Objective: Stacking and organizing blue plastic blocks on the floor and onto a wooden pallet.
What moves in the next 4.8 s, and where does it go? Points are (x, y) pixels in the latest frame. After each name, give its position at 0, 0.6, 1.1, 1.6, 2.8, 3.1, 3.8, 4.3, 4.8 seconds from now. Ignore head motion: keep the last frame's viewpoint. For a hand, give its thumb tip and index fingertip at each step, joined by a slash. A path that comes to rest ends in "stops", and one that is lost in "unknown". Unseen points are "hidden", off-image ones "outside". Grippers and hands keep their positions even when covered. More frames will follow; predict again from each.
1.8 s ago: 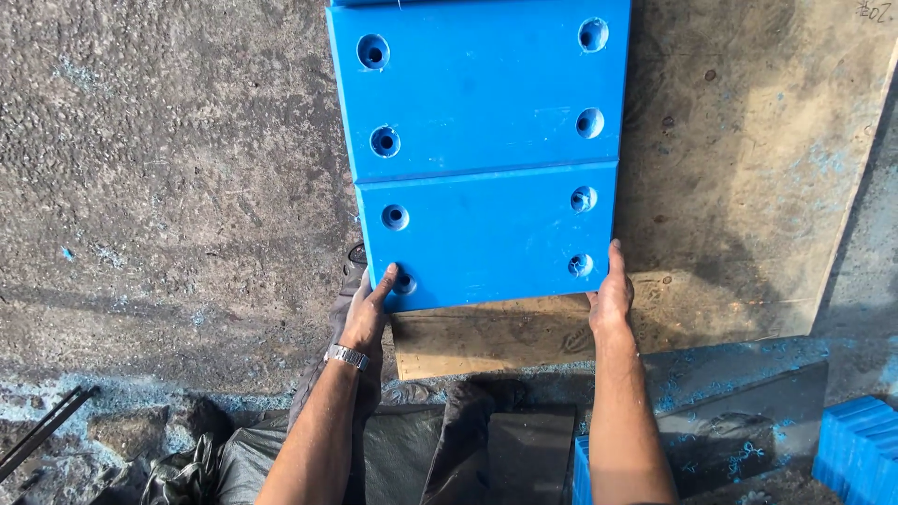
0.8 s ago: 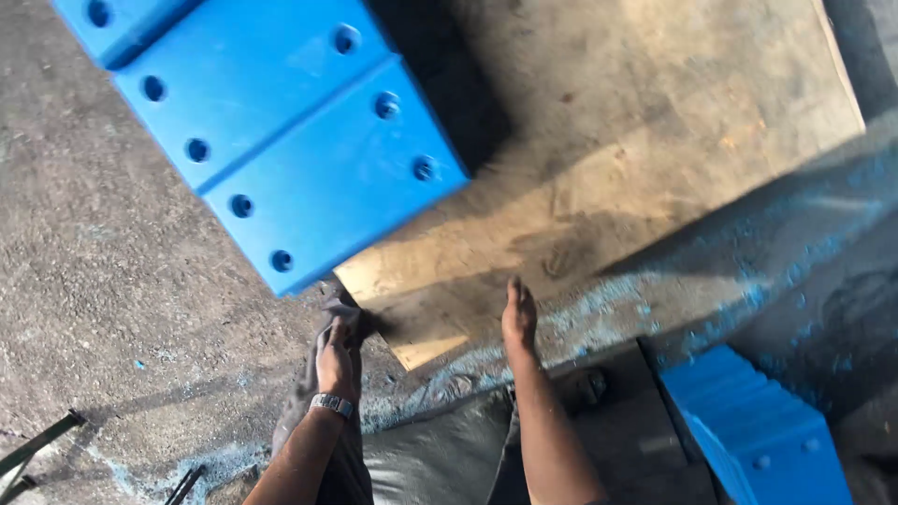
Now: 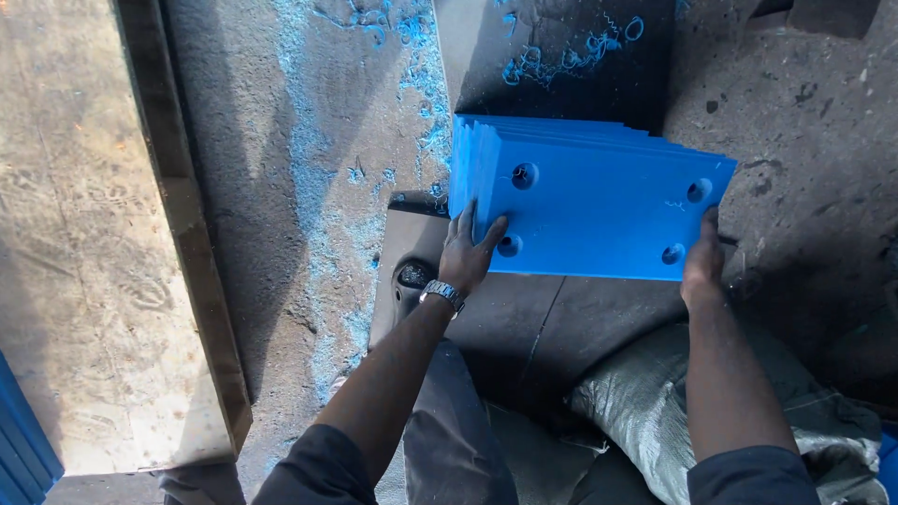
bunch of blue plastic plates: (600, 208) (541, 252) (346, 385) (120, 449) (89, 433) (83, 428) stops
bunch of blue plastic plates: hidden (584, 179) (584, 179) (584, 179) (584, 179) (584, 179) (584, 179) (568, 195) (556, 212)
left hand: (507, 222)/(469, 200) (448, 253)/(419, 222) (242, 458)/(258, 420) outside/(141, 486) (80, 502)/(113, 475) (194, 482)/(215, 478) (458, 243)/(437, 228) (487, 173)/(445, 181) (478, 193)/(441, 192)
right hand: (717, 207)/(711, 220) (663, 248)/(645, 247) (441, 288)/(452, 278) (53, 360)/(127, 330) (25, 373)/(94, 314) (225, 364)/(255, 363) (663, 249)/(684, 266) (662, 209)/(659, 220) (656, 218)/(635, 223)

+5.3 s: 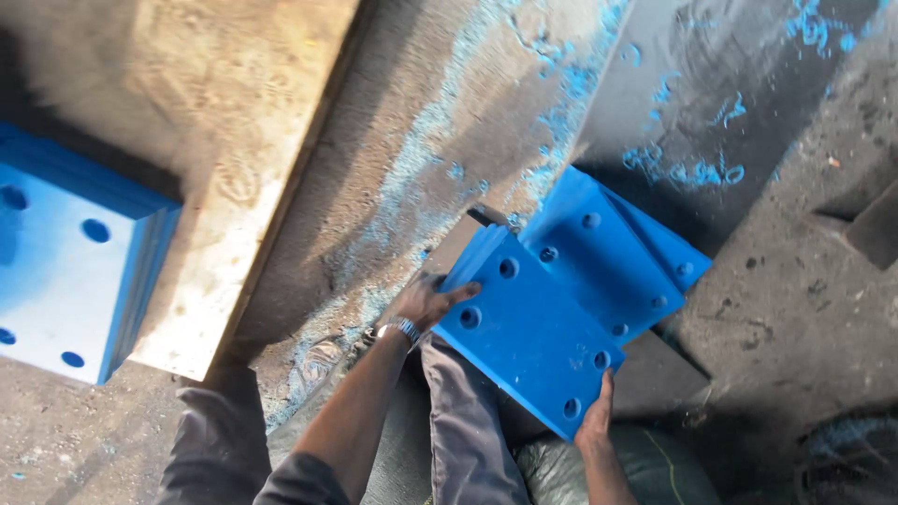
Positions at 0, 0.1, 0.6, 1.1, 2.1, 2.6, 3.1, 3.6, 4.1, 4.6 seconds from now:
bunch of blue plastic plates: (530, 337) (492, 346) (209, 375) (35, 299) (74, 298) stops
bunch of blue plastic plates: (606, 267) (606, 267) (606, 267) (606, 267) (606, 267) (606, 267) (638, 268) (646, 260) (618, 276) (555, 338)
left hand: (479, 291)/(446, 284) (405, 322)/(390, 305) (43, 464)/(94, 426) outside/(20, 384) (117, 431)/(168, 400) (480, 291)/(471, 284) (572, 237)/(546, 217) (588, 230)/(550, 212) (581, 239)/(542, 216) (497, 328)/(470, 311)
right hand: (611, 370)/(593, 365) (587, 367)/(571, 366) (273, 267)/(315, 254) outside/(40, 209) (272, 256)/(294, 252) (592, 349)/(590, 350) (673, 311)/(651, 318) (689, 301)/(670, 309) (681, 313)/(658, 316) (631, 342)/(615, 351)

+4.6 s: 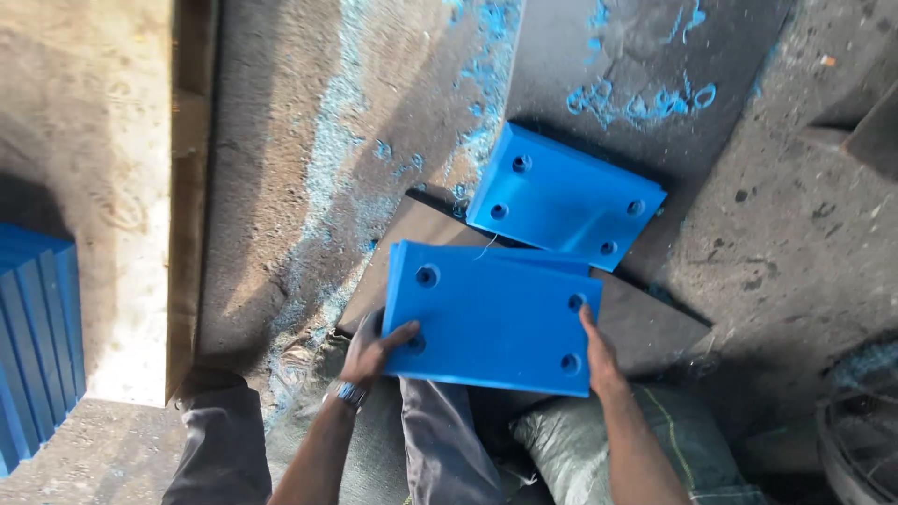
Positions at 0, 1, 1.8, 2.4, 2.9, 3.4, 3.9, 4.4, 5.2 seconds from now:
bunch of blue plastic plates: (494, 320) outside outside outside outside outside outside stops
left hand: (415, 323)/(398, 305) outside outside outside outside outside (129, 474)/(144, 459) (344, 311)/(338, 305) (503, 217)/(488, 215)
right hand: (585, 308)/(579, 317) outside outside outside outside outside (199, 314)/(242, 301) (503, 332)/(511, 338) (660, 237)/(651, 246)

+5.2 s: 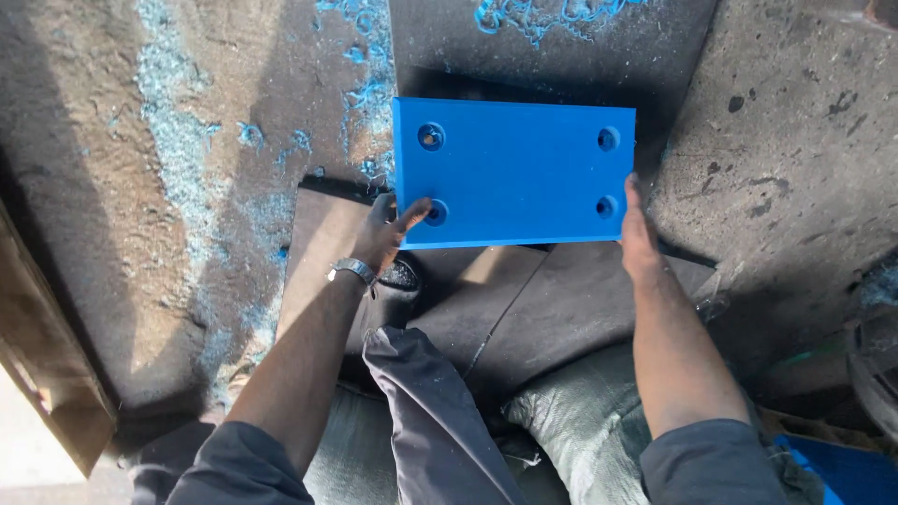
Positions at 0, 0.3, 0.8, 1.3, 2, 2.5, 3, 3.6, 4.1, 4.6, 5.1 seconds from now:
bunch of blue plastic plates: (515, 174) (493, 251) outside outside outside outside outside hidden hidden outside outside
left hand: (426, 203)/(417, 199) (392, 294)/(403, 300) outside outside outside outside outside outside outside outside outside
right hand: (639, 186)/(633, 196) (597, 195)/(598, 224) (374, 382)/(425, 364) outside outside outside unknown

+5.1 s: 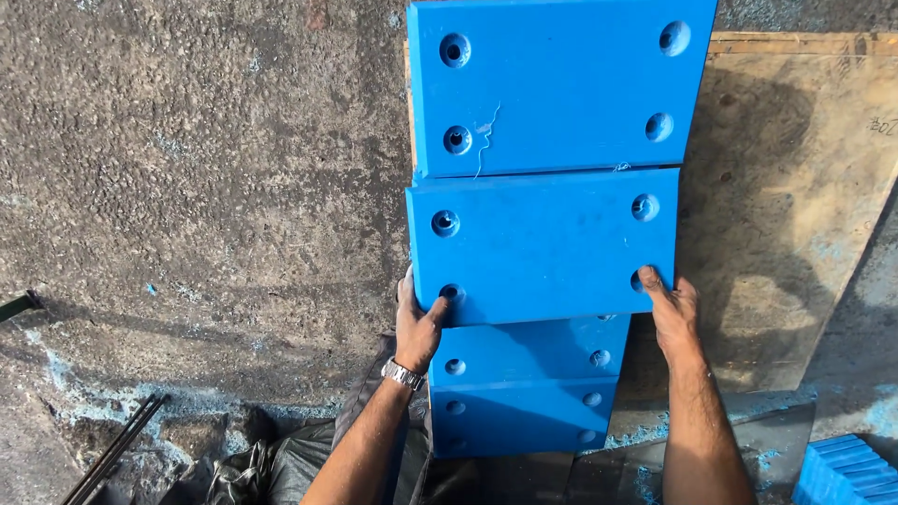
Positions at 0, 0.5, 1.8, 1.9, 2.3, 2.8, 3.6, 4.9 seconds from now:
bunch of blue plastic plates: (543, 248) (543, 235) (544, 338) stops
left hand: (443, 302)/(416, 261) (449, 267)/(415, 243) (424, 332)/(415, 319) (403, 295)/(396, 283) (417, 223)/(422, 218) (425, 136)/(406, 120) (315, 411)/(314, 416) outside
right hand: (645, 274)/(645, 274) (636, 270)/(653, 266) (617, 348)/(647, 330) (640, 315)/(669, 304) (644, 223)/(646, 225) (662, 102)/(696, 100) (592, 430)/(594, 440) outside

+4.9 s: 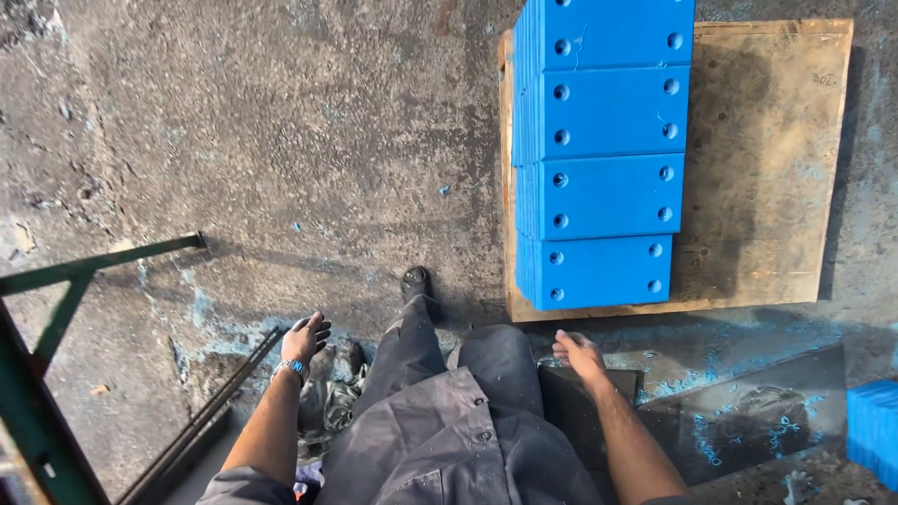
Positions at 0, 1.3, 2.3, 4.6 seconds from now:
left hand: (318, 313)/(324, 316) outside outside (584, 329)/(569, 322)
right hand: (560, 333)/(557, 338) outside outside unknown

